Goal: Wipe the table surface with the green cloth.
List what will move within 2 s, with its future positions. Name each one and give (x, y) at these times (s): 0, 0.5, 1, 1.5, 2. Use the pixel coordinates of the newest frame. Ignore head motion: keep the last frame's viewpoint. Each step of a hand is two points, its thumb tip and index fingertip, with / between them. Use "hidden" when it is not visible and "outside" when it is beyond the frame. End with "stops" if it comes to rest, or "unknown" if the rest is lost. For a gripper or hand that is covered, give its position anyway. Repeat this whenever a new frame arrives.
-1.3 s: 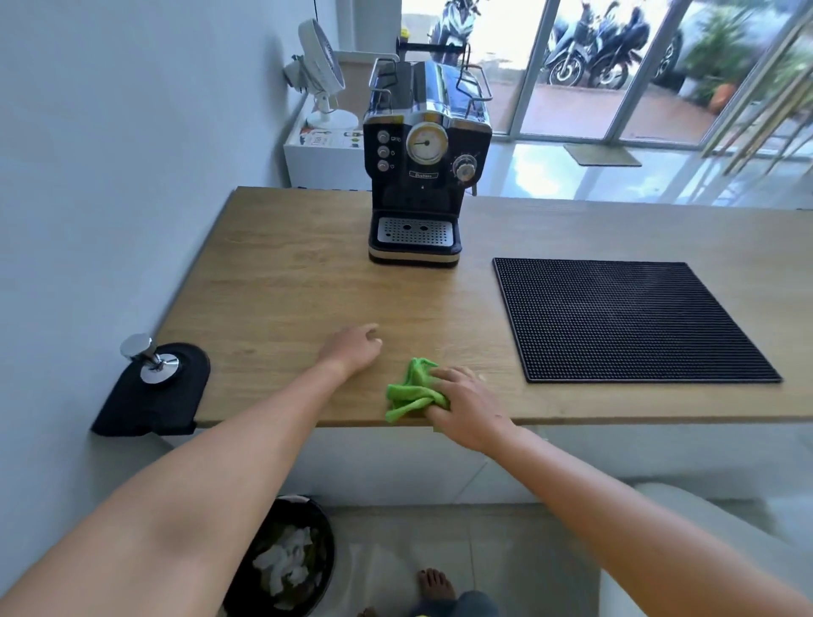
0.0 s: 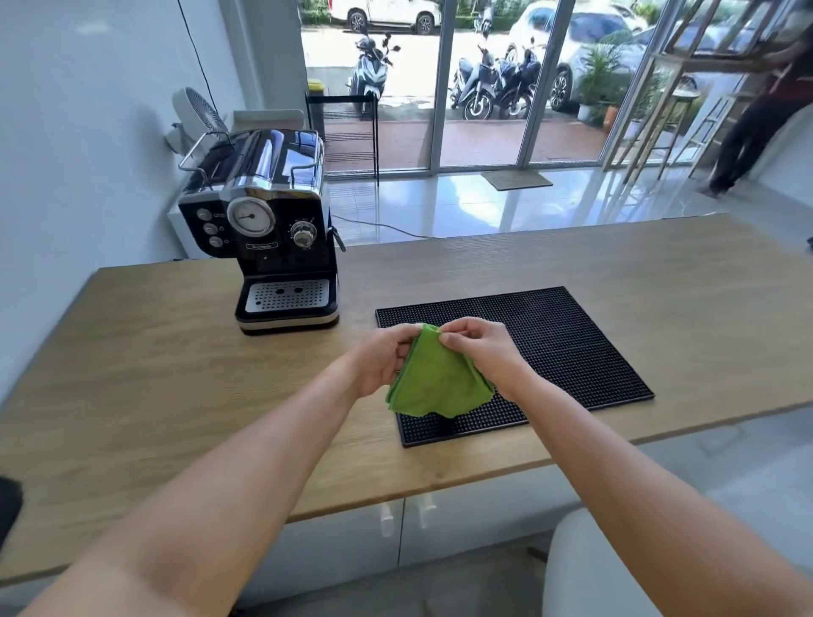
green cloth: (436, 378) (427, 361) (446, 330) (439, 387) (437, 395)
left hand: (425, 326)/(438, 345) (431, 319)/(430, 323) (409, 313)/(410, 311) (413, 425)/(418, 417) (424, 415)/(407, 384)
right hand: (441, 338)/(439, 335) (451, 375)/(462, 371) (486, 312)/(474, 299) (499, 405)/(480, 406) (466, 393)/(464, 366)

